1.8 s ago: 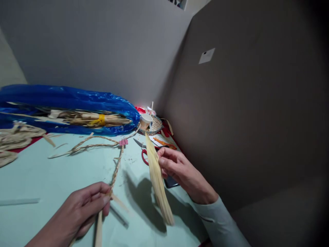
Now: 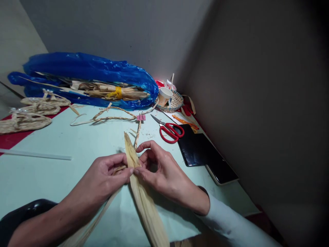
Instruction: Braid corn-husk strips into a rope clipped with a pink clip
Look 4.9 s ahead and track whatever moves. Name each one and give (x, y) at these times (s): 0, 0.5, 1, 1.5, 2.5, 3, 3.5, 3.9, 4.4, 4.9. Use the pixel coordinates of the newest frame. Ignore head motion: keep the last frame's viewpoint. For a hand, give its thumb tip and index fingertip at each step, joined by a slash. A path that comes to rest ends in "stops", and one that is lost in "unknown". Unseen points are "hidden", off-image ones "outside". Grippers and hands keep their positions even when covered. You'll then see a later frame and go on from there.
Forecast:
braided corn-husk rope: (137, 139) (136, 140) (134, 144) (137, 134) (134, 146) (135, 147) (134, 146) (135, 148) (137, 147) (136, 145)
wide corn husk: (144, 196) (142, 199) (321, 166) (208, 160) stops
narrow corn-husk strip: hidden hidden (140, 200) (142, 202) (154, 198) (140, 167) (136, 162) (135, 164) (155, 182) (153, 187)
left hand: (140, 176)/(143, 165) (142, 174)/(143, 168) (141, 175)/(136, 175) (141, 172)/(133, 179) (137, 162)/(131, 165) (137, 163)/(135, 164) unknown
right hand: (134, 172)/(137, 154) (130, 178)/(137, 158) (265, 108)/(260, 102) (116, 160)/(116, 164) (130, 163)/(137, 170) (138, 164)/(133, 167) (142, 164)/(133, 166) (139, 164)/(136, 168) (142, 162)/(135, 165) (135, 163)/(137, 166)

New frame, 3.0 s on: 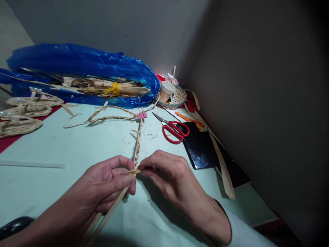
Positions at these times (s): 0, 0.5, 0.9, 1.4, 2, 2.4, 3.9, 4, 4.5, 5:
narrow corn-husk strip: (144, 176) (139, 170) (138, 172) (162, 194) (161, 201) (163, 210) hidden hidden hidden hidden
right hand: (141, 173)/(136, 176) (145, 173)/(135, 175) (142, 172)/(139, 176) (146, 170)/(137, 174) (138, 173)/(140, 175) (142, 173)/(139, 178) (140, 181)/(140, 173) (139, 176)/(140, 173) (138, 177)/(139, 170) (138, 174)/(136, 178)

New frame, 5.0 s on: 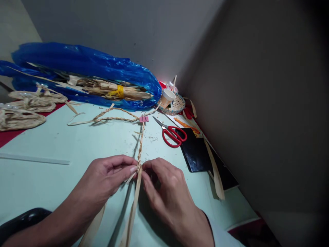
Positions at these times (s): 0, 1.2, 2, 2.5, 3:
left hand: (143, 169)/(140, 169) (140, 169)/(137, 171) (141, 169)/(138, 174) (140, 173)/(135, 180) (130, 179)/(130, 187)
right hand: (141, 172)/(138, 177) (141, 171)/(141, 179) (139, 171)/(143, 178) (131, 168)/(140, 181) (128, 169)/(132, 181)

